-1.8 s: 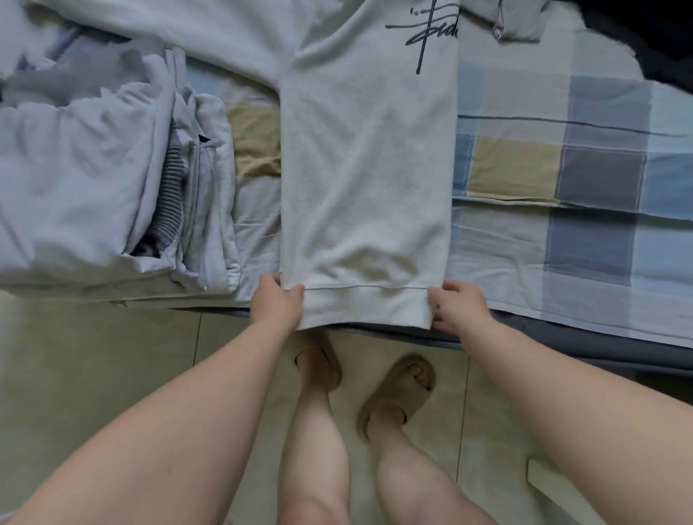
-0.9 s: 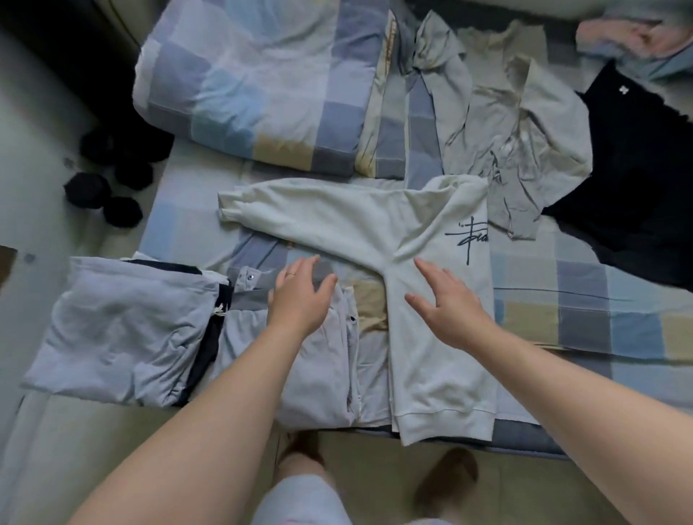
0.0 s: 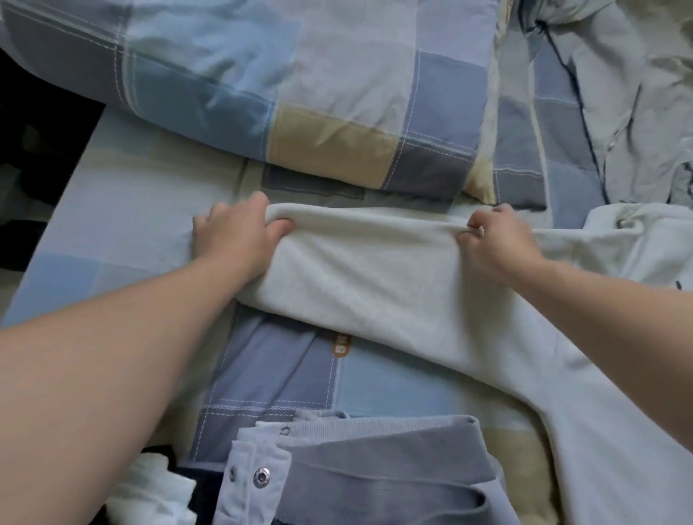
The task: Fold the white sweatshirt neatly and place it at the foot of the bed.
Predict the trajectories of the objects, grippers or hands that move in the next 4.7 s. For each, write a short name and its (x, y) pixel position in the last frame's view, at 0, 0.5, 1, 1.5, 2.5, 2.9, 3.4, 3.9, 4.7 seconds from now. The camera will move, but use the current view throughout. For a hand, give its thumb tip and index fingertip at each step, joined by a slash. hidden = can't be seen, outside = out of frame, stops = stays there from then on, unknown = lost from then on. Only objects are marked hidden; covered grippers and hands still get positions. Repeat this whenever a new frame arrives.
white sweatshirt: (601, 406) (586, 399) outside outside (608, 443) (608, 443) (608, 443) (608, 443) (636, 473)
left hand: (288, 213)/(262, 220) (257, 245)/(219, 248) (516, 221)/(479, 205) outside (643, 385)/(621, 337) (583, 365)/(572, 325) (586, 362)/(577, 323) (648, 494)/(596, 431) outside
right hand: (461, 231)/(466, 231) (428, 254)/(431, 225) (621, 213)/(534, 210) outside outside/(672, 332) (631, 377)/(622, 329) (623, 420)/(611, 357) outside/(677, 447) outside

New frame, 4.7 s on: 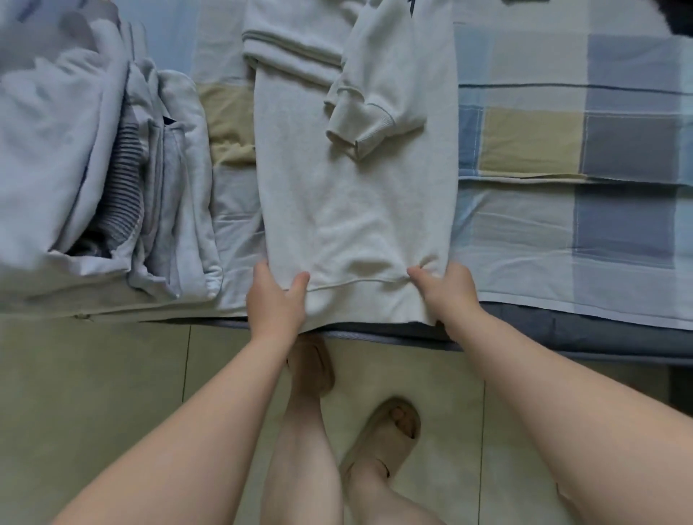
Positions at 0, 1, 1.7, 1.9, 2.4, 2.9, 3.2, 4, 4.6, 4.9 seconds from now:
white sweatshirt: (355, 124) (375, 208) (367, 176) (363, 181) (361, 186) (363, 185) (229, 154) (113, 186) stops
left hand: (301, 271)/(277, 262) (172, 337)/(194, 338) (292, 25)/(283, 47) (294, 106)/(235, 108) (294, 112)/(271, 133) outside unknown
right hand: (412, 266)/(424, 265) outside/(687, 299) (442, 29)/(456, 58) (442, 82)/(484, 104) (420, 130)/(431, 122) outside unknown

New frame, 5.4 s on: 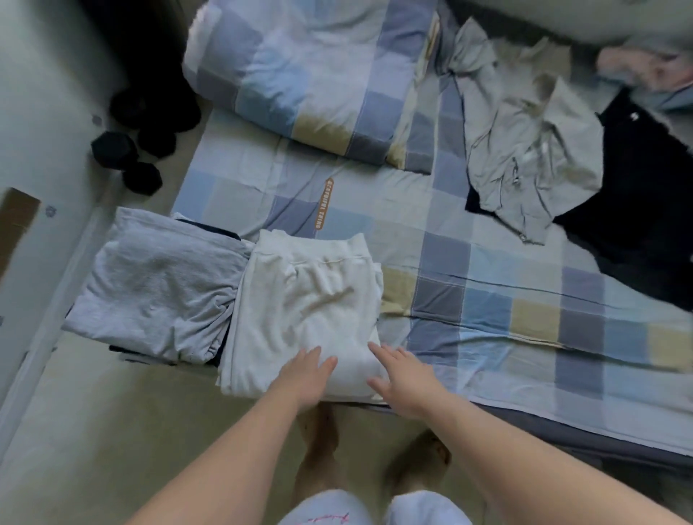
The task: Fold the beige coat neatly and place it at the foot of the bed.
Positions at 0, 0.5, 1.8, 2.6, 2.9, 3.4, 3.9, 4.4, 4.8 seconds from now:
beige hooded coat: (525, 135) (525, 135) (525, 135) (527, 149) (534, 224) (508, 263) (508, 263) (524, 275) (608, 291)
left hand: (334, 357)/(315, 344) (544, 302)/(518, 266) (525, 225)/(524, 197) (545, 222)/(539, 225) (587, 319)/(576, 321) (578, 278)/(570, 271) (525, 169)/(517, 147) (543, 195)/(550, 193) outside
right hand: (368, 373)/(370, 337) (640, 370)/(646, 323) (569, 250)/(575, 228) (576, 239)/(563, 230) (625, 332)/(608, 322) (621, 308)/(617, 292) (550, 179)/(556, 155) (569, 202)/(581, 200) outside

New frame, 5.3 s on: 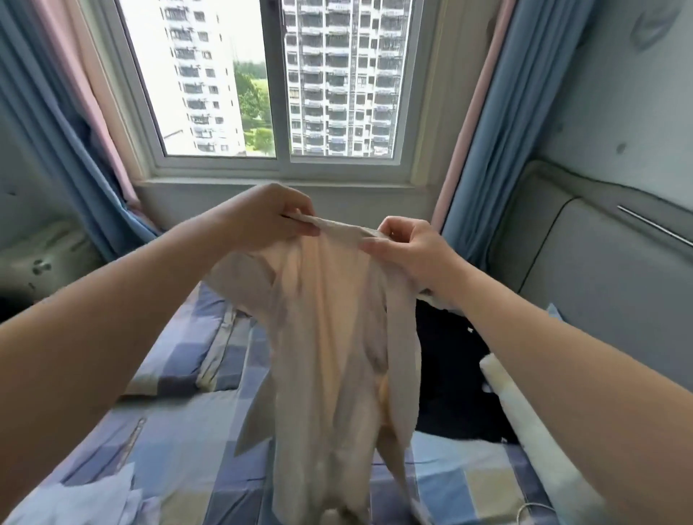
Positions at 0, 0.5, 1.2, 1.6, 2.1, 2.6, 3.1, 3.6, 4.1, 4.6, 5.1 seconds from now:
beige hooded coat: (330, 373) (277, 368) (176, 376) (235, 385) (266, 387) (288, 409) (314, 423) (350, 428) (332, 394) (353, 411) (406, 407)
left hand: (315, 234)/(309, 234) (206, 181)/(208, 201) (141, 277)/(170, 232) (200, 252)/(175, 274) (265, 256)/(280, 253) (302, 261)/(311, 267) (267, 280)/(267, 262) (338, 272)/(327, 297) (252, 219)/(254, 240) (365, 334)/(358, 297) (370, 312)/(343, 319)
right hand: (360, 242)/(383, 256) (315, 316)/(309, 307) (177, 255)/(164, 259) (228, 297)/(234, 289) (324, 292)/(318, 295) (337, 325)/(346, 335) (389, 317)/(394, 335) (390, 361)/(396, 362) (416, 380)/(412, 378) (405, 310)/(392, 318) (460, 291)/(454, 294)

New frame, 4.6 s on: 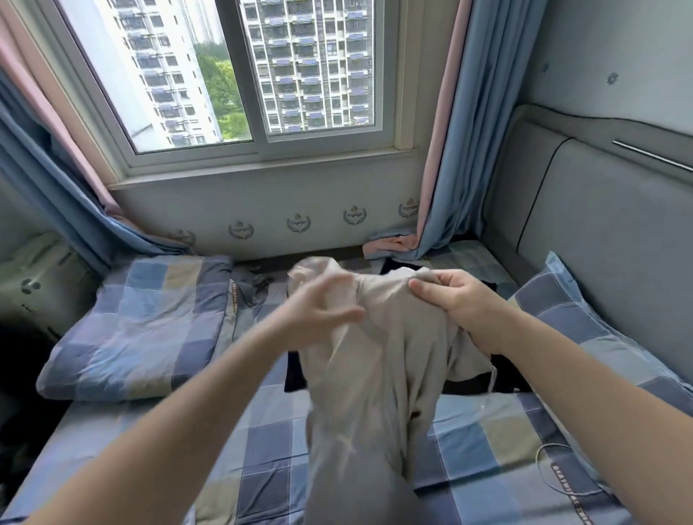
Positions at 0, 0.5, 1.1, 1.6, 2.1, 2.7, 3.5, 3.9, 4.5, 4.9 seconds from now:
beige hooded coat: (368, 390) (422, 378) (336, 404) (339, 409) (417, 422) (377, 389) (362, 384) (354, 396) (345, 390) (334, 385)
left hand: (370, 312)/(357, 276) (371, 289)/(344, 300) (351, 253)/(333, 268) (317, 256)/(303, 272) (361, 330)/(357, 302) (261, 286)/(263, 295) (284, 307)/(292, 309) (387, 348)/(384, 323) (337, 290)/(353, 277) (310, 295)/(309, 290)
right hand: (408, 281)/(395, 292) (462, 254)/(456, 258) (352, 340)/(358, 347) (359, 340)/(369, 341) (390, 338)/(388, 336) (467, 347)/(467, 347) (455, 348)/(448, 343) (407, 283)/(391, 269) (358, 330)/(361, 314) (384, 265)/(386, 268)

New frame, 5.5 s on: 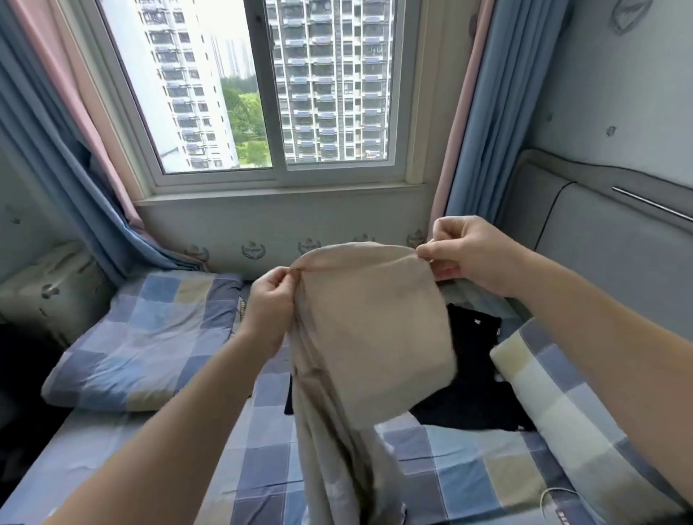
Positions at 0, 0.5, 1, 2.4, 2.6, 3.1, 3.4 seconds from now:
beige hooded coat: (352, 379) (287, 389) (224, 300) outside outside outside (300, 344)
left hand: (297, 272)/(310, 282) (258, 247)/(271, 252) (166, 156)/(169, 168) outside unknown
right hand: (414, 253)/(442, 246) (301, 326)/(303, 314) (227, 99)/(225, 108) (243, 248)/(245, 266) (361, 492)/(378, 355) outside (400, 55)/(405, 43)

